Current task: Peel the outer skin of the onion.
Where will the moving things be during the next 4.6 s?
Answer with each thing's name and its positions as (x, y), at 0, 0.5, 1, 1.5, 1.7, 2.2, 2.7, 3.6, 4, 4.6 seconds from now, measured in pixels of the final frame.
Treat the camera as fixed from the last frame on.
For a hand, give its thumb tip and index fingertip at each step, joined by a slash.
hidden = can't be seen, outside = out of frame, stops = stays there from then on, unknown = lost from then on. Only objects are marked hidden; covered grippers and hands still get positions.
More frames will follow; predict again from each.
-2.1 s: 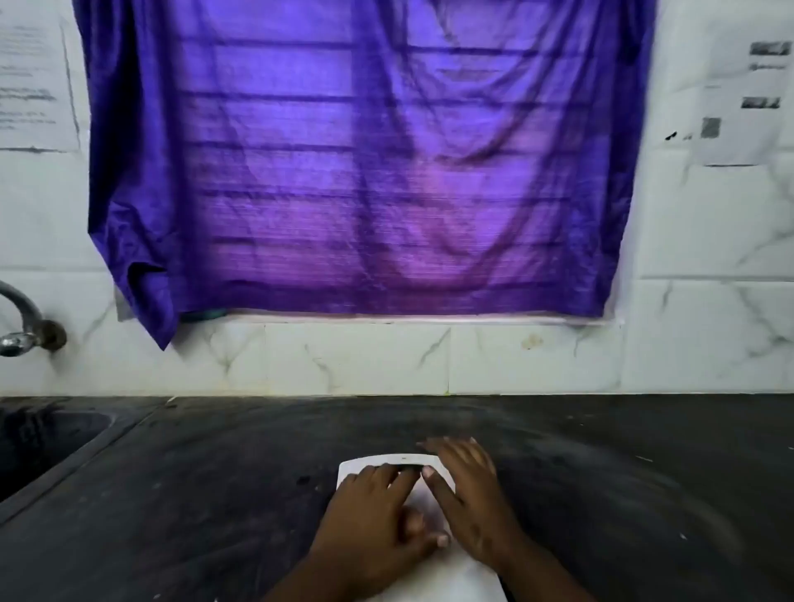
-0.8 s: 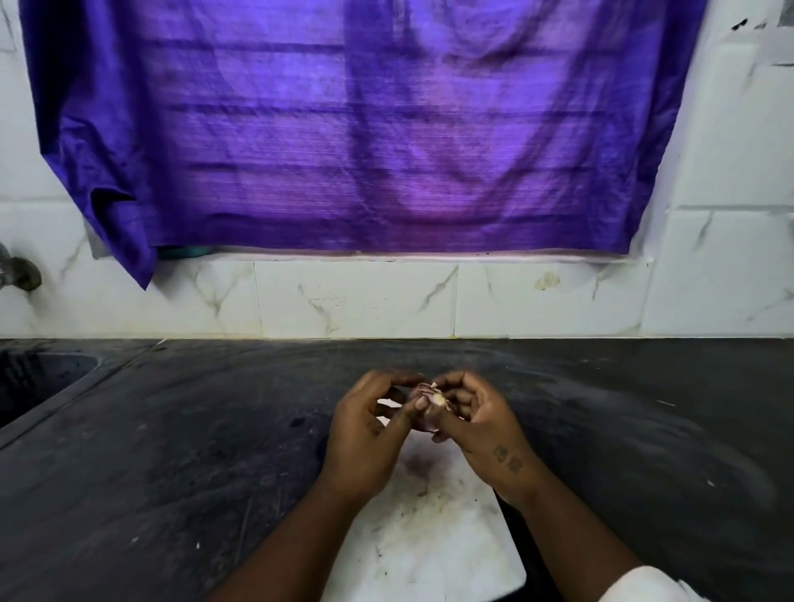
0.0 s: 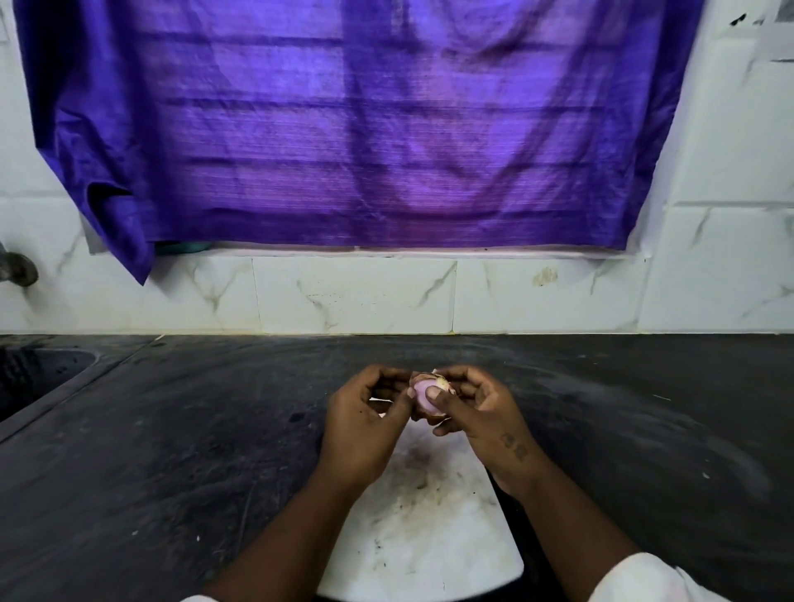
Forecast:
small red onion: (431, 395) (431, 402) (431, 409) (429, 412) (430, 406) (429, 407) (427, 407) (442, 391) (442, 393) (438, 399)
left hand: (408, 390)/(412, 379) (413, 394)/(421, 375) (419, 413)/(423, 390) (398, 396)/(409, 386) (397, 389)/(409, 380) (402, 400)/(408, 384) (403, 399)/(405, 387) (386, 412)/(405, 421) (396, 413)/(416, 405) (409, 400)/(410, 397)
right hand: (430, 391)/(434, 375) (421, 400)/(423, 382) (424, 412)/(418, 390) (426, 411)/(419, 387) (428, 406)/(423, 380) (425, 405)/(423, 379) (423, 403)/(422, 379) (448, 386)/(436, 379) (444, 387)/(434, 385) (441, 389)/(431, 391)

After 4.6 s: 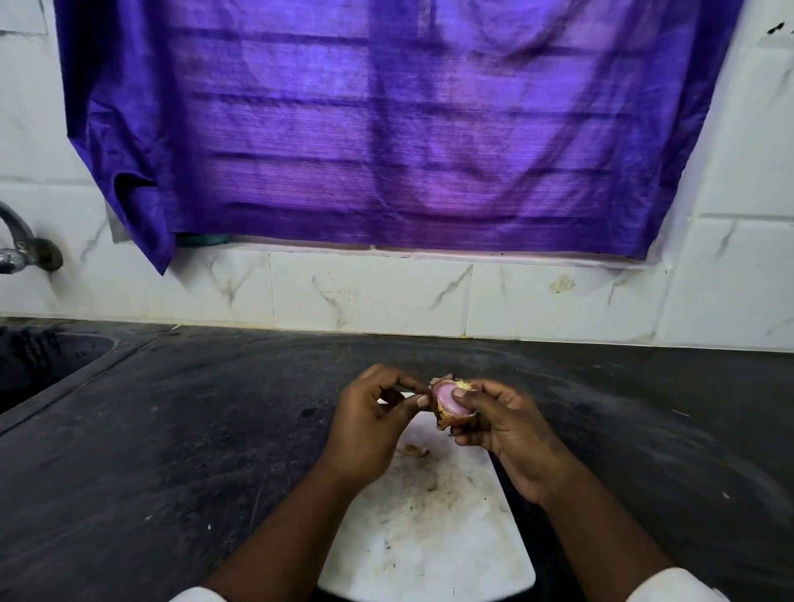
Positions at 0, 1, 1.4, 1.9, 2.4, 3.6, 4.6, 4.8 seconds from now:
left hand: (423, 400)/(424, 398) (419, 392)/(420, 392) (407, 392)/(413, 395) (419, 392)/(418, 390) (414, 394)/(417, 399) (415, 430)/(423, 412) (425, 412)/(432, 403) (422, 410)/(424, 410)
right hand: (456, 391)/(445, 393) (438, 415)/(442, 384) (442, 418)/(439, 380) (446, 404)/(439, 374) (444, 399)/(436, 387) (442, 410)/(434, 397) (437, 416)/(434, 414) (435, 414)/(432, 412)

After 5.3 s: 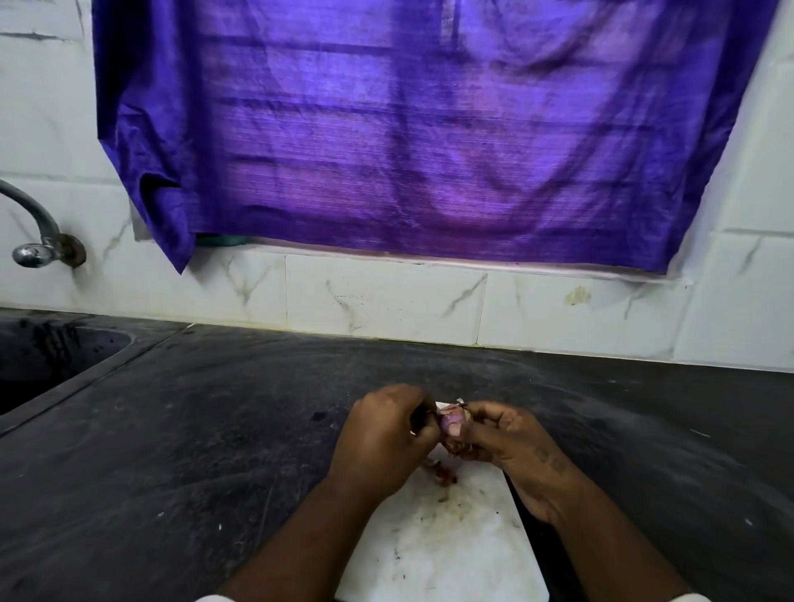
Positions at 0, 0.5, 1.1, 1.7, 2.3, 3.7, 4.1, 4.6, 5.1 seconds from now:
small red onion: (453, 423) (453, 440) (467, 439) (477, 404) (460, 409) (448, 411) stops
left hand: (431, 420)/(433, 419) (417, 412)/(425, 409) (392, 404)/(397, 403) (416, 435)/(433, 438) (444, 415)/(435, 420) (435, 414)/(429, 415) (421, 409)/(425, 413) (432, 415)/(428, 418) (423, 408)/(418, 412)
right hand: (448, 425)/(443, 413) (453, 446)/(440, 426) (472, 456)/(459, 402) (483, 407)/(476, 390) (459, 428)/(465, 401) (445, 440)/(464, 406) (444, 432)/(459, 400) (444, 435)/(461, 401) (451, 430)/(456, 403)

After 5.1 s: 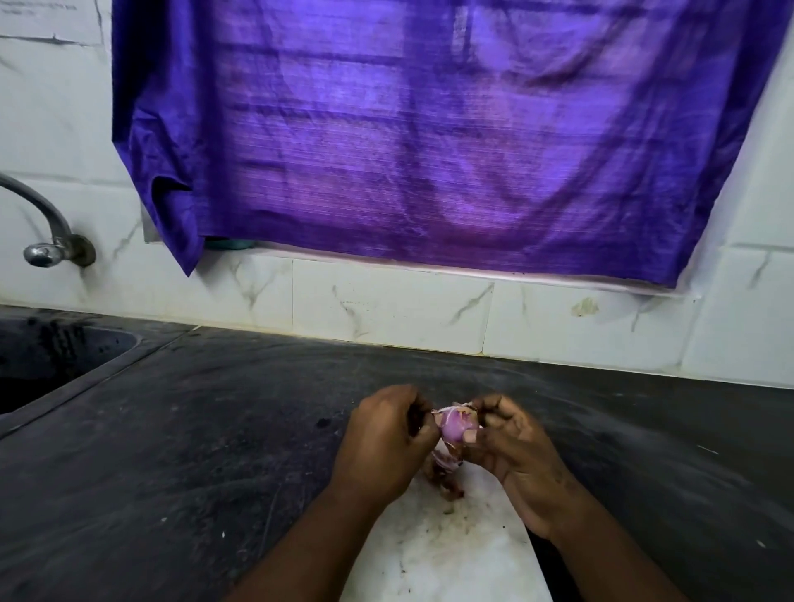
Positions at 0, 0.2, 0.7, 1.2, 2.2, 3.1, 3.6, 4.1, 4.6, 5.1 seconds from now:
small red onion: (459, 425) (456, 431) (465, 423) (463, 424) (461, 421) (471, 407) stops
left hand: (430, 418)/(426, 422) (419, 412)/(414, 419) (433, 427)/(424, 431) (448, 420)/(452, 403) (440, 408)/(435, 417) (459, 417)/(450, 428) (447, 414)/(445, 419) (435, 424)/(442, 425) (435, 419)/(443, 419) (442, 409)/(445, 415)
right hand: (459, 441)/(464, 414) (464, 443)/(451, 418) (467, 429)/(464, 412) (463, 432)/(461, 413) (462, 434)/(466, 408) (472, 426)/(473, 396) (471, 437)/(478, 392) (461, 444)/(476, 401) (459, 445)/(477, 404) (463, 440)/(479, 397)

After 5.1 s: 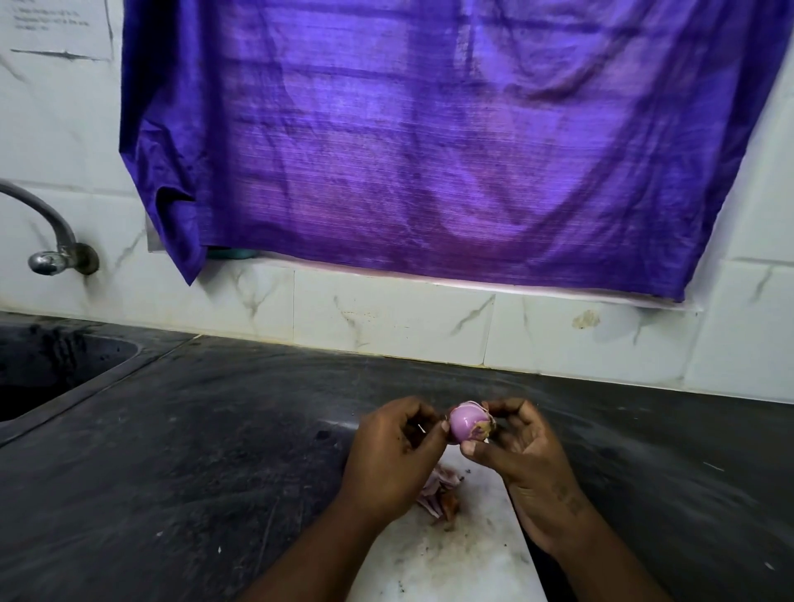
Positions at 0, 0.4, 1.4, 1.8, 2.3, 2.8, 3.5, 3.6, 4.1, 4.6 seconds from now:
left hand: (443, 423)/(446, 429) (436, 426)/(436, 435) (432, 429)/(431, 434) (447, 421)/(452, 414) (435, 431)/(435, 434) (424, 416)/(430, 424) (446, 424)/(445, 426) (445, 423)/(448, 426) (418, 415)/(424, 420) (428, 435)/(433, 443)
right hand: (463, 455)/(480, 411) (458, 458)/(475, 415) (456, 458)/(477, 415) (466, 457)/(484, 413) (456, 461)/(474, 416) (458, 455)/(474, 416) (481, 437)/(475, 404) (483, 440)/(477, 406) (481, 454)/(467, 419) (485, 434)/(463, 419)

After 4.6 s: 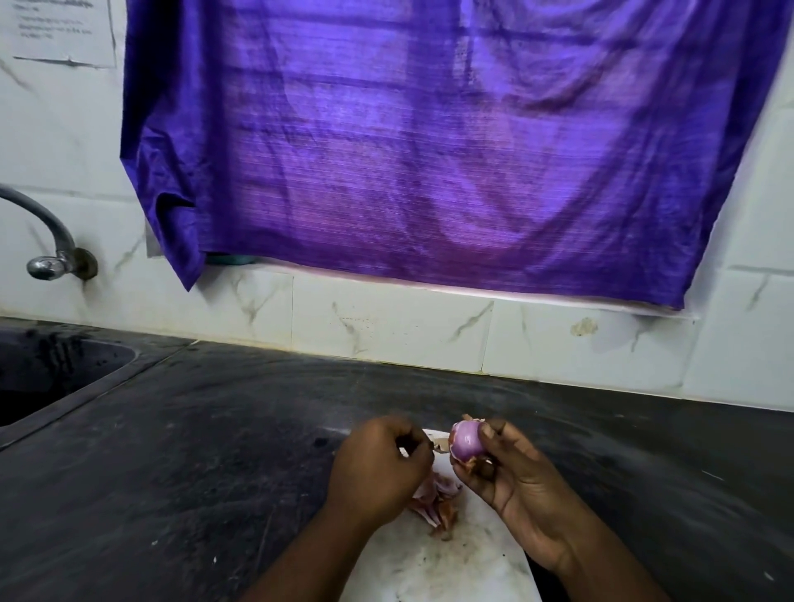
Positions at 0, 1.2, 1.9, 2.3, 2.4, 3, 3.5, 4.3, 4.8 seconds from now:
small red onion: (468, 441) (473, 432) (466, 438) (460, 452) (461, 449) (473, 423) (467, 426) (465, 427) (455, 469)
left hand: (426, 442)/(431, 451) (457, 435)/(460, 415) (445, 431)/(443, 435) (425, 424)/(420, 436) (420, 428)/(416, 439) (451, 426)/(442, 447) (444, 441)/(447, 451) (430, 430)/(418, 437) (410, 413)/(403, 419)
right hand: (483, 442)/(461, 427) (483, 431)/(471, 426) (473, 453)/(468, 433) (468, 458)/(449, 437) (471, 457)/(449, 430) (490, 423)/(465, 415) (482, 432)/(464, 415) (478, 434)/(459, 417) (466, 477)/(443, 436)

